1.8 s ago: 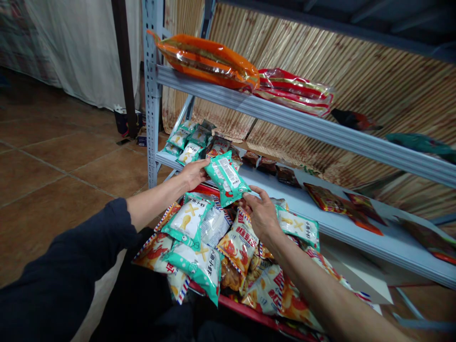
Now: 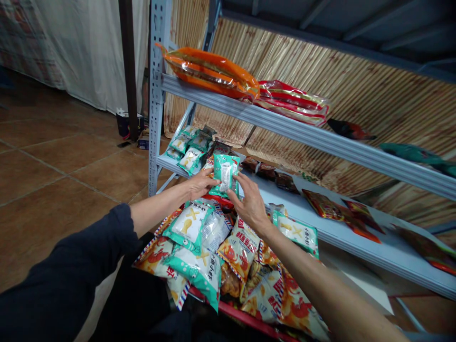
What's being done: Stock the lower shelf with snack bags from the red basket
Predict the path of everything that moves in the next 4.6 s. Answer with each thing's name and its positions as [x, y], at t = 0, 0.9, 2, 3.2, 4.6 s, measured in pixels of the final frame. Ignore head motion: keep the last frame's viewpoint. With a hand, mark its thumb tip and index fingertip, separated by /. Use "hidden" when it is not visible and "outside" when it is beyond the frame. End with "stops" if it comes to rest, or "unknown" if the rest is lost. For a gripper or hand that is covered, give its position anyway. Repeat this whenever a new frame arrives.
teal and white snack bag: [226, 175] [227, 174] [235, 176] [211, 169] [173, 146]
left hand: [224, 184]/[225, 173] [225, 174]/[227, 173] [225, 179]/[227, 176] [209, 175]/[208, 167] [179, 161]/[164, 140]
right hand: [230, 191]/[232, 176] [219, 196]/[231, 175] [240, 185]/[239, 180] [212, 174]/[211, 173] [172, 154]/[174, 153]

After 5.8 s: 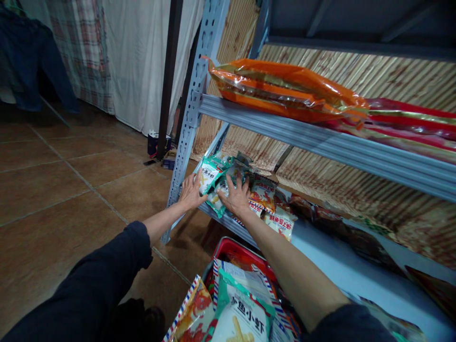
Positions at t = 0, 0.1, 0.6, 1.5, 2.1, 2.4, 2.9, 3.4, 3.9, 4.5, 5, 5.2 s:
left hand: [206, 195]/[200, 169] [207, 196]/[201, 170] [206, 194]/[201, 173] [208, 190]/[202, 166] [210, 190]/[205, 166] [211, 188]/[206, 164] [209, 191]/[201, 167] [207, 187]/[201, 164] [207, 192]/[198, 170] [206, 189]/[206, 172] [204, 187]/[201, 169] [204, 186]/[201, 168]

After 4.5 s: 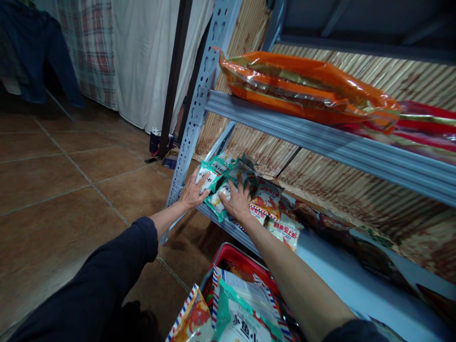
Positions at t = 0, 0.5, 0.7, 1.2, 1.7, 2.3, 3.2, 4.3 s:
teal and white snack bag: [207, 179] [205, 176] [207, 176] [202, 177] [204, 176] [215, 167] [227, 157] [216, 155]
teal and white snack bag: [242, 173] [242, 173] [242, 173] [242, 173] [242, 173] [242, 173] [242, 173] [247, 158]
left hand: [208, 191]/[209, 174] [206, 189]/[204, 170] [206, 188]/[204, 169] [204, 189]/[193, 169] [207, 188]/[199, 168] [217, 172]/[211, 154] [225, 167]/[222, 149] [207, 157]/[208, 156]
right hand: [221, 193]/[228, 181] [222, 193]/[229, 181] [224, 192]/[231, 180] [211, 183]/[220, 170] [211, 176]/[214, 175] [233, 183]/[236, 173] unknown

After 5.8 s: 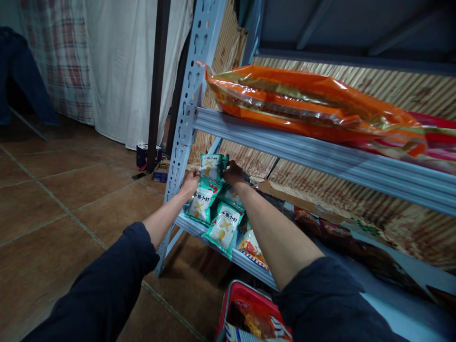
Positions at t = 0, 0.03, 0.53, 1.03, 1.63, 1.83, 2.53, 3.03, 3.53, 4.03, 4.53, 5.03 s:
teal and white snack bag: [210, 167] [210, 167] [210, 176] [215, 177] [212, 180] stops
teal and white snack bag: [229, 178] [229, 178] [234, 185] stops
left hand: [201, 176]/[204, 171] [200, 176]/[203, 172] [201, 178]/[202, 178] [204, 177]/[205, 176] [208, 188]/[203, 176] [211, 200]/[206, 184] [210, 198]/[208, 181] [207, 201]/[203, 185] [213, 222]/[218, 216] unknown
right hand: [225, 172]/[225, 167] [225, 172]/[224, 168] [237, 173]/[233, 167] [234, 185]/[234, 178] [231, 189]/[235, 178] [232, 189]/[234, 179] [232, 199]/[232, 190] [235, 201]/[235, 189] [250, 215]/[248, 201] outside/[290, 313] unknown

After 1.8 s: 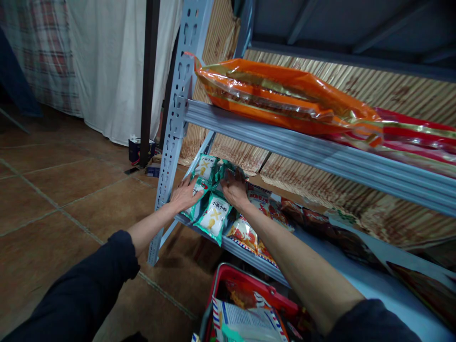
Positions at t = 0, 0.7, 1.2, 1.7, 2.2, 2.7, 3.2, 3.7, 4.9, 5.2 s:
left hand: [202, 191]/[198, 176] [202, 189]/[200, 174] [199, 193]/[195, 177] [203, 211]/[209, 206] outside outside outside outside unknown
right hand: [223, 181]/[225, 172] [222, 190]/[223, 182] [225, 192]/[226, 181] [238, 204]/[236, 192] [289, 311]/[268, 284] outside outside outside unknown

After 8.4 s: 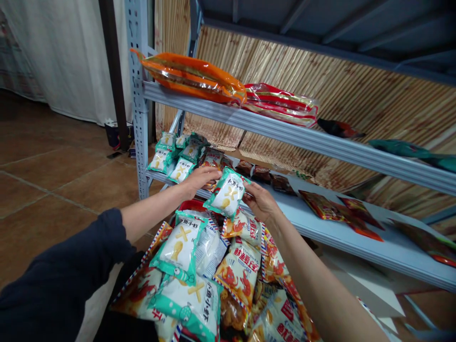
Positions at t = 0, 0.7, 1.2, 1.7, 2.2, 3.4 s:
teal and white snack bag: [229, 193] [222, 181] [221, 181] [223, 179] stops
left hand: [223, 175]/[223, 176] [213, 163]/[210, 165] [209, 167]/[207, 168] [209, 167]/[207, 167] [207, 167]/[204, 167] [216, 174]/[217, 182]
right hand: [242, 184]/[244, 185] [230, 192]/[229, 181] [227, 196]/[228, 189] [230, 195]/[234, 192] [234, 192]/[242, 198] [226, 197]/[221, 195]

